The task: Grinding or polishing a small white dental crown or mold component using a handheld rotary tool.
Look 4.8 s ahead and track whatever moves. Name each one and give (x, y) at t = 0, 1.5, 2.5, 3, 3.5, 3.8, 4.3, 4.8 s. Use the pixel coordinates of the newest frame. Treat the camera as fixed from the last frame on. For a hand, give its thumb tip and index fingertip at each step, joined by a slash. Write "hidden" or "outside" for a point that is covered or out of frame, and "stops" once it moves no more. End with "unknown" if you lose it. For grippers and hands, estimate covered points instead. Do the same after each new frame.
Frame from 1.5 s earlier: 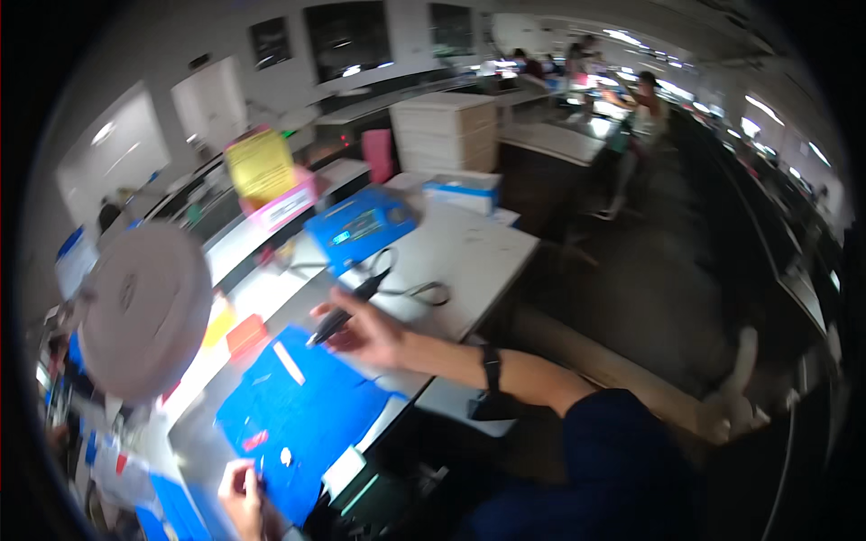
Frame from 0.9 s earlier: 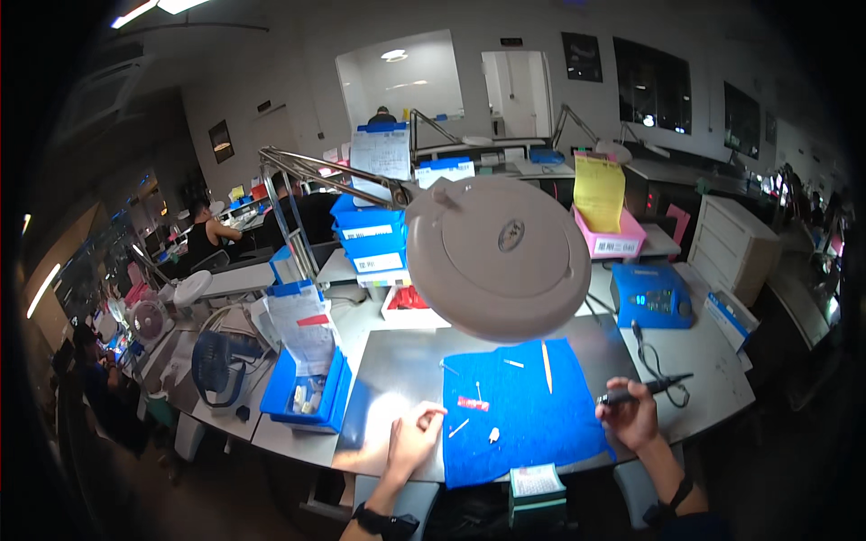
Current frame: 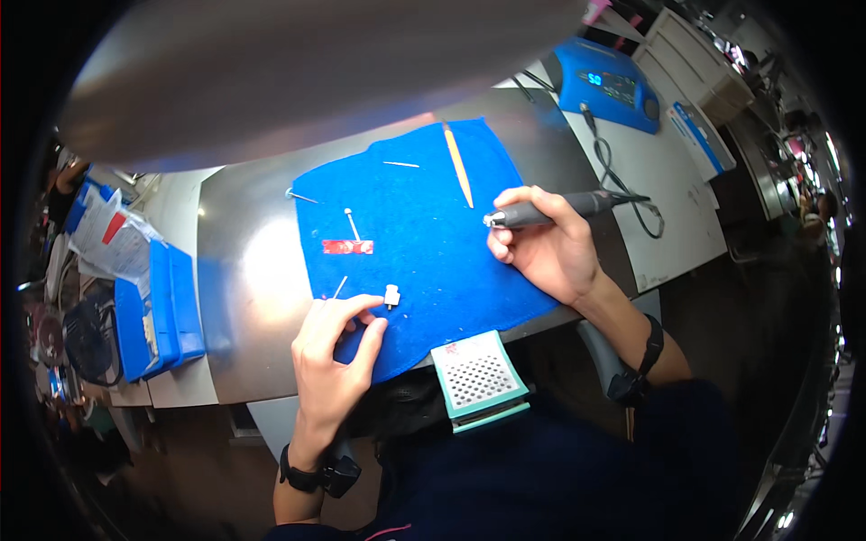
dark gray rotary handpiece: (552, 210) (546, 214) (534, 266) (523, 264) (506, 247) (512, 250) (511, 270) (507, 262)
thin metal bur: (401, 164) (403, 159) (431, 307) (435, 309) hidden hidden hidden hidden
left hand: (378, 324)/(375, 302) (393, 163)/(389, 153) (416, 316)/(430, 297) (419, 318)/(438, 302) (400, 315)/(408, 305) (402, 311)/(410, 298) (401, 306)/(406, 285) (433, 317)/(440, 290)
right hand: (539, 186)/(496, 202) (526, 194)/(485, 218) (507, 254)/(466, 270) (491, 260)/(460, 275) (453, 275)/(434, 277) (460, 278)/(444, 282) (462, 304)/(441, 305) (519, 228)/(461, 236)

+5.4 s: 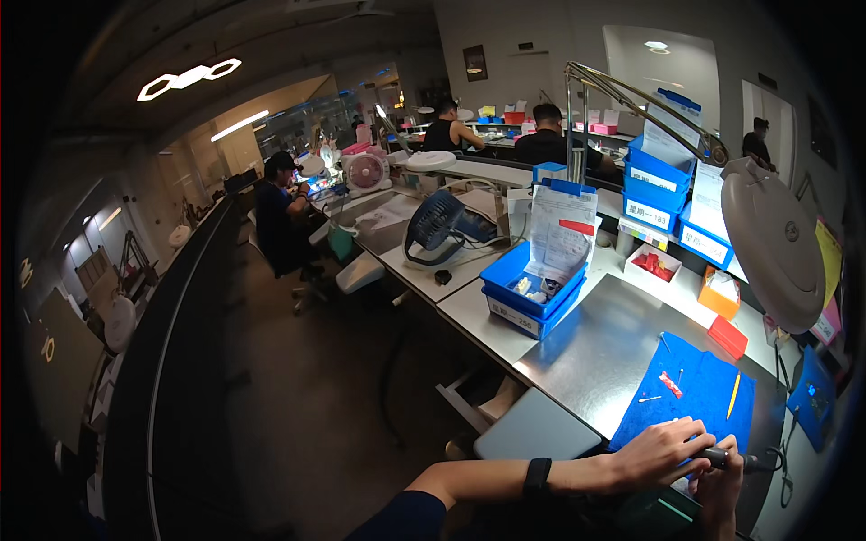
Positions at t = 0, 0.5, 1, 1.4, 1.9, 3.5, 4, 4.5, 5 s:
dark gray rotary handpiece: (723, 458) (719, 447) (718, 409) (724, 427) (746, 435) (745, 438) (745, 443) (747, 459) (740, 460)
thin metal bur: hidden hidden hidden hidden (709, 432) (712, 409) (706, 433) (711, 439) (703, 454)
small white dental crown: (666, 415) (666, 415) (666, 415) (666, 415) (666, 415) (675, 392) (666, 390) (690, 460) (689, 457)
small white dental model block: (668, 417) (668, 417) (668, 417) (668, 417) (668, 417) (671, 393) (661, 393) stops
left hand: (702, 460)/(707, 443) (702, 446)/(709, 418) (705, 390)/(678, 404) (701, 407)/(674, 438) (666, 384)/(674, 381) (669, 390)/(675, 385) (664, 388)/(666, 382) (683, 461)/(690, 446) (682, 456)/(688, 446)
right hand: (735, 439)/(720, 452) (742, 432)/(718, 460) (727, 394)/(716, 423) (720, 422)/(701, 437) (752, 416)/(737, 424) (749, 421)/(729, 414) (741, 428)/(728, 432) (753, 444)/(726, 437) (736, 449)/(713, 446)

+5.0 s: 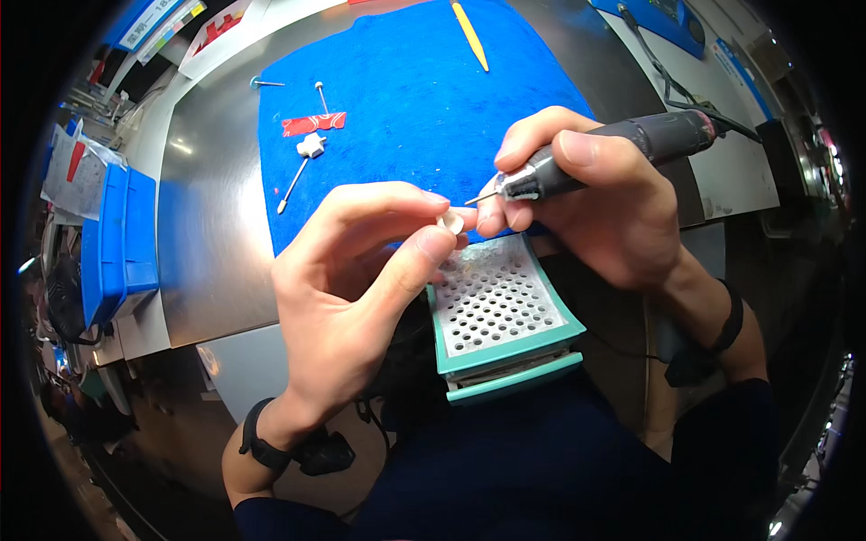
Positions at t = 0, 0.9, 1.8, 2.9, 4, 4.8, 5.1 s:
dark gray rotary handpiece: (606, 153) (590, 183) (589, 200) (591, 223) (590, 232) stops
thin metal bur: (479, 199) (450, 208) (440, 218) (438, 227) stops
small white dental crown: (451, 223) (431, 211) (432, 225) (430, 230) (430, 227) (437, 229) (438, 229)
left hand: (433, 237)/(427, 201) (428, 236)/(426, 193) (427, 242)/(419, 211) (424, 241)/(415, 221) (424, 237)/(414, 220) (423, 243)/(416, 226) (422, 244)/(419, 227)
right hand: (571, 130)/(492, 157) (538, 177)/(475, 173) (505, 211)/(466, 201) (501, 242)/(462, 221) stops

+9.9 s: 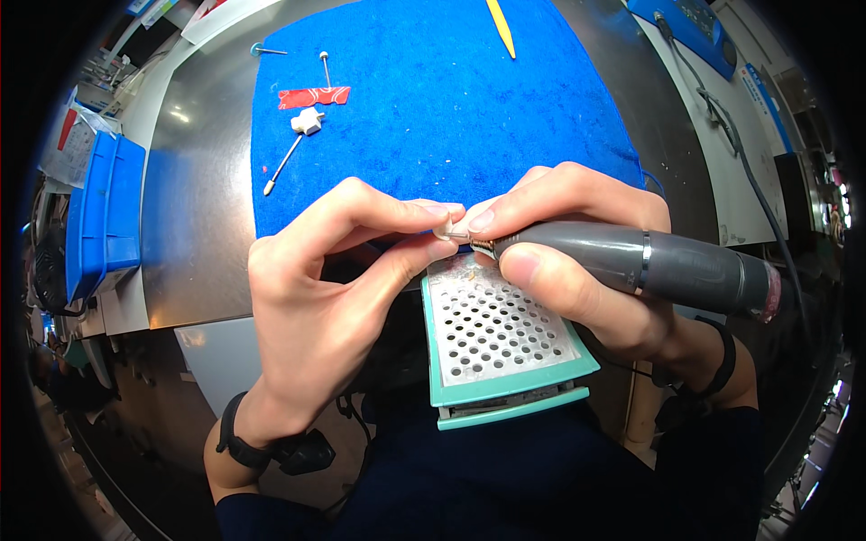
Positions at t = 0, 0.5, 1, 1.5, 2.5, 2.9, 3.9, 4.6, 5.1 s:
dark gray rotary handpiece: (629, 262) (625, 267) (626, 269) (626, 269) (625, 268) (624, 268) (625, 264) (629, 258) (641, 239)
thin metal bur: (457, 234) (455, 234) (455, 233) (455, 234) (455, 234) (454, 232) (455, 231) (459, 219) (468, 217)
small white dental crown: (444, 229) (444, 230) hidden hidden hidden hidden (442, 225) (438, 219) (428, 205)

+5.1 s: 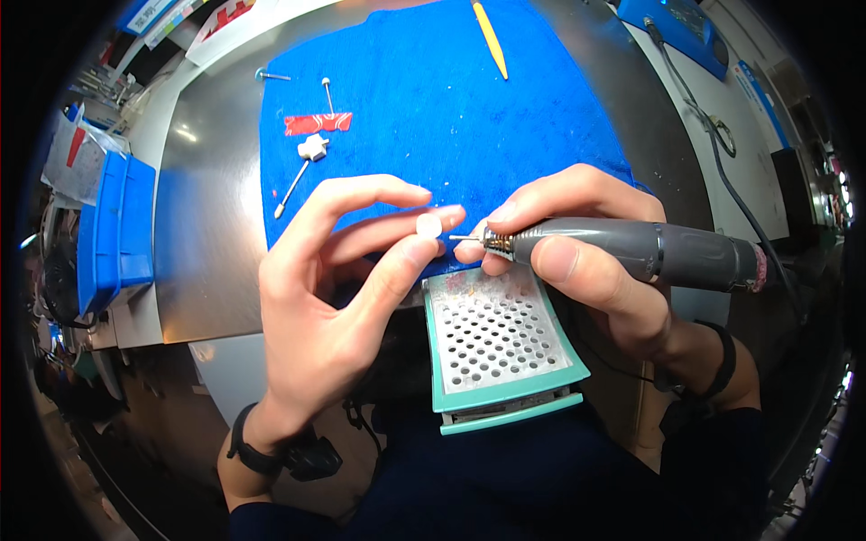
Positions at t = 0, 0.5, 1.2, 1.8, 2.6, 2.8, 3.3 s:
dark gray rotary handpiece: (628, 252) (638, 252) (621, 266) stops
thin metal bur: (464, 238) (469, 240) (460, 243) (454, 258) (463, 249) (459, 253) (460, 257)
small white dental crown: (429, 226) (430, 229) (440, 245) (445, 254) stops
left hand: (423, 236)/(418, 199) (414, 237)/(426, 207) (438, 264)/(440, 223) (445, 268)/(440, 237) unknown
right hand: (556, 249)/(503, 220) (553, 261)/(503, 233) (527, 277)/(488, 242) (517, 288)/(481, 255) (522, 278)/(485, 246) (523, 284)/(483, 251) (523, 283)/(485, 254)

